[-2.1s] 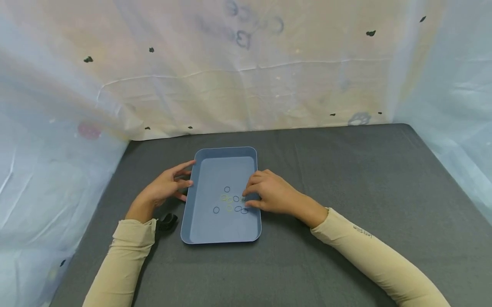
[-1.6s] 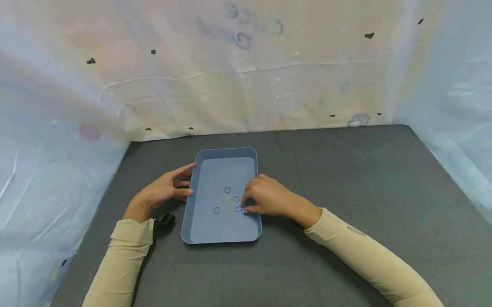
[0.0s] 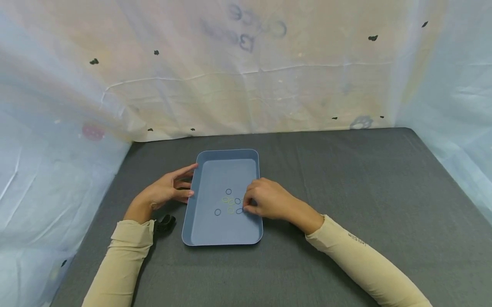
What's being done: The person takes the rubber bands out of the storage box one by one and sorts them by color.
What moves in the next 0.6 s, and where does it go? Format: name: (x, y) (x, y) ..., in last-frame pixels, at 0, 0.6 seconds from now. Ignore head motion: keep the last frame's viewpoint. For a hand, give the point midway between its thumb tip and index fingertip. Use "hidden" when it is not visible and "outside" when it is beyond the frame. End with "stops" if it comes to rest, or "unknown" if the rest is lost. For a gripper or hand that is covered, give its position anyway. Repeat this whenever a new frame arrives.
small blue rubber band: (244, 211) (249, 200)
right hand: (242, 210) (247, 200)

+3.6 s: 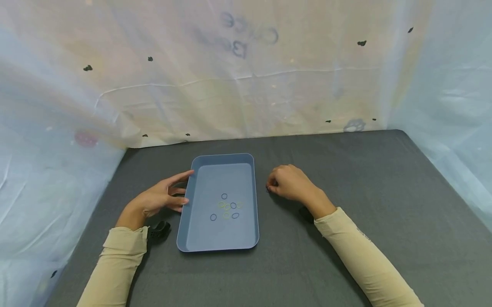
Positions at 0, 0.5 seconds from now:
right hand: (265, 189) (255, 185)

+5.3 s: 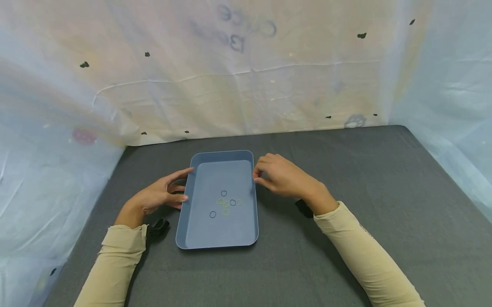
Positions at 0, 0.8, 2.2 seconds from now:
small blue rubber band: (255, 182) (269, 181) (277, 186)
right hand: (253, 182) (267, 181) (275, 187)

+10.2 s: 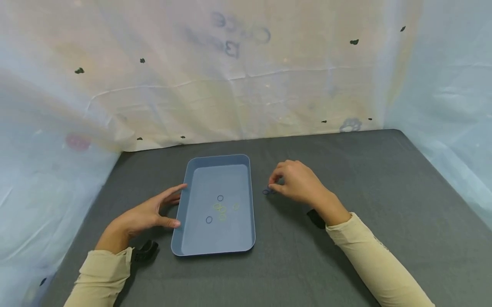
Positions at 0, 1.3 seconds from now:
right hand: (267, 189) (277, 186)

